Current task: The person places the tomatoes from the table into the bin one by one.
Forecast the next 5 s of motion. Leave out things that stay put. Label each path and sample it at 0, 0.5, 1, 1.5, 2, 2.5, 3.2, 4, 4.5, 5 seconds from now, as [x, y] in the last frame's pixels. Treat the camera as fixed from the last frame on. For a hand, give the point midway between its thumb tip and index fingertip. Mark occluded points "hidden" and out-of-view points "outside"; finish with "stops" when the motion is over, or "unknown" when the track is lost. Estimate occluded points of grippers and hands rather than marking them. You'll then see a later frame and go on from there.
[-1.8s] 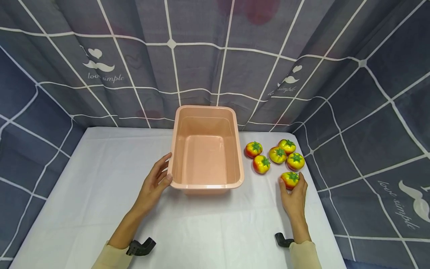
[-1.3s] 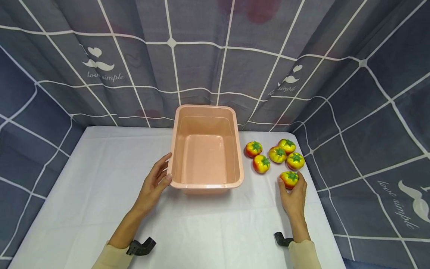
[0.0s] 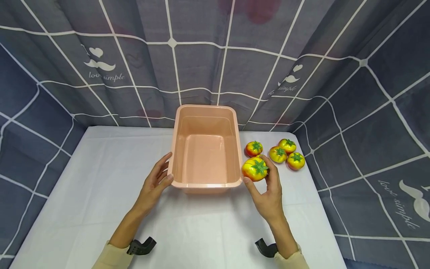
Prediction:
red and yellow tomato: [255, 169] [240, 170] [234, 170] [192, 136] stops
right hand: [253, 169] [237, 170] [230, 169] [232, 169] [240, 166] [260, 160] [264, 160] [262, 162] [264, 161] [262, 156]

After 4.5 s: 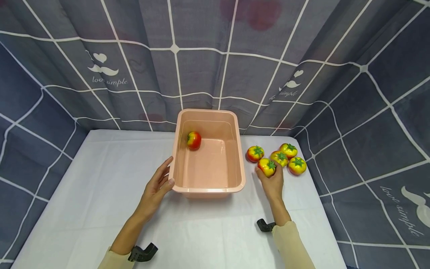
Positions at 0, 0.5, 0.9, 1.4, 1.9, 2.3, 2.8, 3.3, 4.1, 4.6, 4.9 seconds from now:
red and yellow tomato: [267, 167] [266, 162] [263, 158] [250, 160] [236, 165] [228, 171] [203, 181] stops
right hand: [265, 165] [263, 160] [260, 156] [246, 159] [230, 164] [227, 167] [230, 167] [248, 157] [255, 153] stops

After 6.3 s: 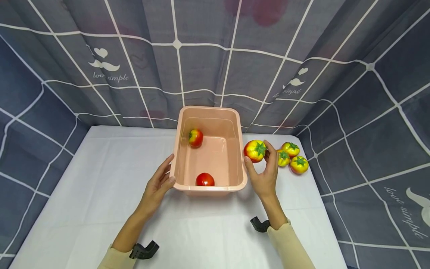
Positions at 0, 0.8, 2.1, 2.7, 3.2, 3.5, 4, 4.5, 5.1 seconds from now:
red and yellow tomato: [255, 151] [237, 162] [222, 179] stops
red and yellow tomato: [284, 158] [284, 158] [284, 158] [284, 158] [281, 157] [277, 156] [276, 157] [277, 157] [271, 158]
right hand: [255, 151] [236, 163] [245, 162] [274, 155] [283, 156] [280, 157] [278, 157] [279, 158] [273, 159]

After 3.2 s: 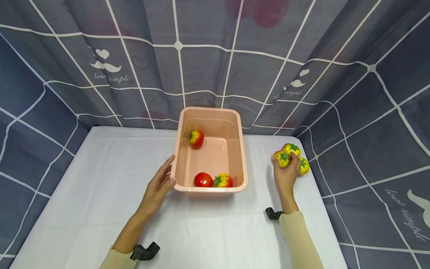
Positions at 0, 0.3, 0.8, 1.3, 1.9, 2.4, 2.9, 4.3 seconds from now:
red and yellow tomato: [282, 158] [278, 158] [277, 159] [278, 159] [271, 159] [268, 163] [262, 161] [195, 161]
right hand: [284, 157] [281, 158] [279, 158] [280, 159] [274, 160] [269, 164] [263, 163] [238, 162]

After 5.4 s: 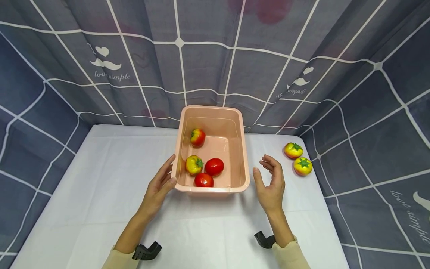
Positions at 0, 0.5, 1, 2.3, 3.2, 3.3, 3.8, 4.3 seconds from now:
red and yellow tomato: [302, 167] [302, 167] [302, 167] [302, 166] [300, 165] [298, 165] [288, 165] [280, 168]
right hand: [260, 164] [286, 166] [299, 168] [304, 165] [303, 165] [301, 165] [290, 164] [280, 168]

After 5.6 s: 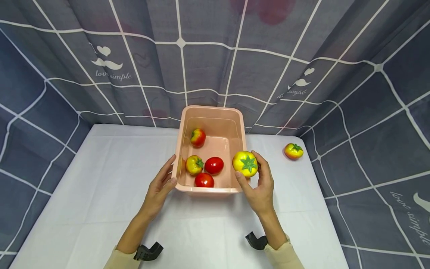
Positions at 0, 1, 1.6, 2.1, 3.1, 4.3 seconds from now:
red and yellow tomato: [245, 164] [225, 177] stops
right hand: [243, 163] [240, 165] [258, 160] [274, 157] [296, 147] [288, 148]

